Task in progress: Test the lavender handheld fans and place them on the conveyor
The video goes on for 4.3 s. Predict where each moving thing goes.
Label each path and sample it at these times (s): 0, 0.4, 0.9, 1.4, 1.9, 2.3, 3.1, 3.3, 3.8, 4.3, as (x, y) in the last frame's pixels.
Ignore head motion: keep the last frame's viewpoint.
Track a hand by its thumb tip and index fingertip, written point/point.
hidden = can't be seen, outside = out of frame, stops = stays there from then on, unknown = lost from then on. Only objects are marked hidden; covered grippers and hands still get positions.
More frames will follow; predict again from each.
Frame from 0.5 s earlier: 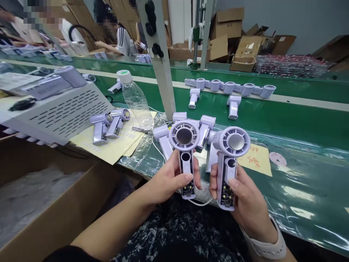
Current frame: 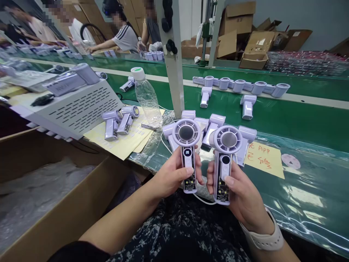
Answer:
lavender handheld fan: (188, 151) (185, 154) (181, 155) (186, 158) (198, 166) (191, 169) (200, 172) (201, 170) (183, 181) (153, 199)
lavender handheld fan: (225, 162) (229, 166) (232, 168) (231, 169) (232, 172) (234, 178) (234, 174) (234, 178) hidden hidden
left hand: (196, 171)/(198, 152) (193, 167)/(193, 156) (187, 167)/(188, 157) (191, 171)/(193, 161) (190, 156)/(192, 156) (200, 171)/(205, 163) (194, 180)/(196, 157) (202, 188)/(196, 162) unknown
right hand: (222, 174)/(212, 165) (224, 176)/(215, 166) (226, 175)/(216, 169) (226, 175)/(219, 168) (241, 162)/(218, 164) (238, 164)/(225, 178) (235, 163)/(231, 151) (238, 176)/(234, 153) unknown

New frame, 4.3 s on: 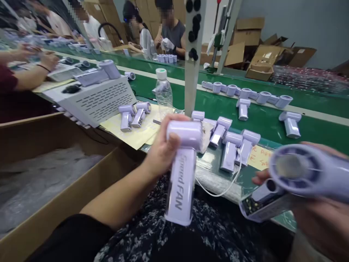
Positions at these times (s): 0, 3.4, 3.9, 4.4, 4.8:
lavender handheld fan: hidden hidden (181, 136) (172, 140) (178, 149)
lavender handheld fan: hidden hidden (198, 127) (190, 130) (198, 134)
white charging cable: (215, 195) (211, 195) (199, 204) (194, 215) (194, 209)

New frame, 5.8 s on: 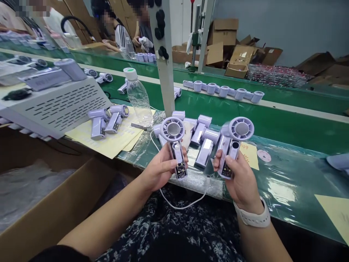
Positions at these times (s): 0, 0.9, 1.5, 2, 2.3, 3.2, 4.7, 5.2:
lavender handheld fan: (175, 145) (173, 155) (177, 154) (179, 154) (180, 158) (181, 161) hidden (179, 184)
lavender handheld fan: (234, 144) (217, 156) (217, 157) (222, 156) (212, 163) (215, 171) hidden (219, 172)
left hand: (180, 163)/(181, 145) (181, 172)/(182, 155) (183, 162)/(184, 158) (187, 162)/(186, 160) (179, 151)/(181, 150) (178, 156)/(189, 157) unknown
right hand: (223, 153)/(221, 151) (211, 168)/(204, 162) (216, 163)/(207, 165) (219, 163)/(209, 164) (226, 159)/(203, 165) (222, 157)/(206, 166) unknown

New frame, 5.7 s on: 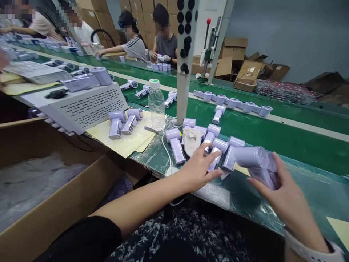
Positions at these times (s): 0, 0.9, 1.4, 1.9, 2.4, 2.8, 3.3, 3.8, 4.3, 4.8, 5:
lavender handheld fan: (217, 152) (143, 179) (147, 167) (133, 166) (131, 163) (134, 164) (121, 168) (109, 161) (126, 178) (151, 180) (135, 173)
lavender handheld fan: (218, 114) (190, 144) (173, 163) (162, 157) (165, 150) (160, 151) (163, 152) (151, 147) (163, 169) (175, 178) (172, 171)
white charging cable: (174, 203) (174, 203) (169, 208) (163, 212) (157, 217) (162, 215) (168, 224) (178, 211) (188, 206) (193, 206) (193, 205)
white wiping cloth: (192, 140) (192, 140) (192, 140) (192, 140) (192, 140) (192, 140) (192, 140) (192, 140) (193, 145) (199, 149) (219, 153)
left hand: (227, 182)/(224, 158) (145, 181)/(157, 178) (139, 157)/(166, 166) (125, 156)/(157, 162) (123, 149)/(161, 159) (125, 158)/(163, 161) (114, 164)/(158, 168) (103, 154)/(146, 160) (115, 172)/(156, 185) (140, 171)/(171, 190) (126, 163)/(161, 183)

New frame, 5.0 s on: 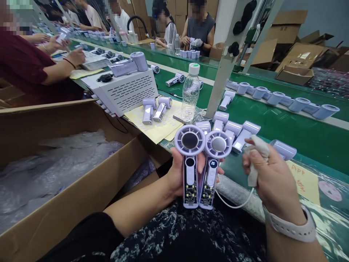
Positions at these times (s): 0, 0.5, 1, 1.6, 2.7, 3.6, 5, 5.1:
lavender handheld fan: (190, 163) (177, 163) (120, 187) (168, 156) (124, 167) (210, 173) (213, 172) (212, 171)
lavender handheld fan: (213, 166) (196, 161) (139, 175) (182, 149) (139, 154) (237, 175) (236, 170) (235, 170)
white charging cable: (233, 207) (209, 189) stops
white wiping cloth: (257, 154) (231, 150) (231, 150) (231, 150) (231, 150) (248, 200) (239, 197) (238, 197)
clear plastic bottle: (190, 92) (190, 92) (181, 87) (251, 211) (193, 95) (197, 94) stops
left hand: (171, 150)/(198, 176) (159, 152)/(187, 172) (103, 191)/(131, 194) (149, 156)/(179, 163) (107, 170)/(138, 172) (189, 159)/(222, 185) (193, 165)/(219, 187) (193, 164)/(218, 186)
right hand: (249, 147)/(245, 143) (225, 120)/(230, 105) (173, 96)/(185, 84) (253, 182)/(225, 188) (190, 98)/(201, 87) (260, 174)/(257, 177) (234, 175)/(238, 172) (232, 175)/(237, 172)

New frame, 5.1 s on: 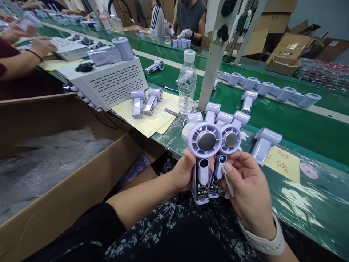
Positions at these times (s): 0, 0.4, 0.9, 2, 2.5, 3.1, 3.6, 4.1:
lavender handheld fan: (203, 159) (201, 159) (189, 150) (184, 148) (219, 184) (233, 149) (227, 156) (221, 149)
lavender handheld fan: (225, 156) (222, 155) (211, 153) (206, 150) (229, 139) (281, 174) (261, 170) (259, 169)
white wiping cloth: (229, 182) (227, 180) (227, 177) (228, 183) (242, 147) stops
left hand: (182, 151)/(210, 172) (181, 151)/(208, 171) (170, 133)/(199, 159) (167, 131)/(194, 158) (208, 188)/(213, 161) (247, 175)/(236, 158) (236, 180)/(230, 165) (230, 166)/(224, 153)
right hand: (222, 161)/(228, 159) (220, 159)/(226, 156) (223, 156)/(227, 153) (229, 166)/(234, 163) (222, 169)/(216, 146) (275, 186)/(269, 165) (258, 179)/(251, 159) (258, 174)/(248, 164)

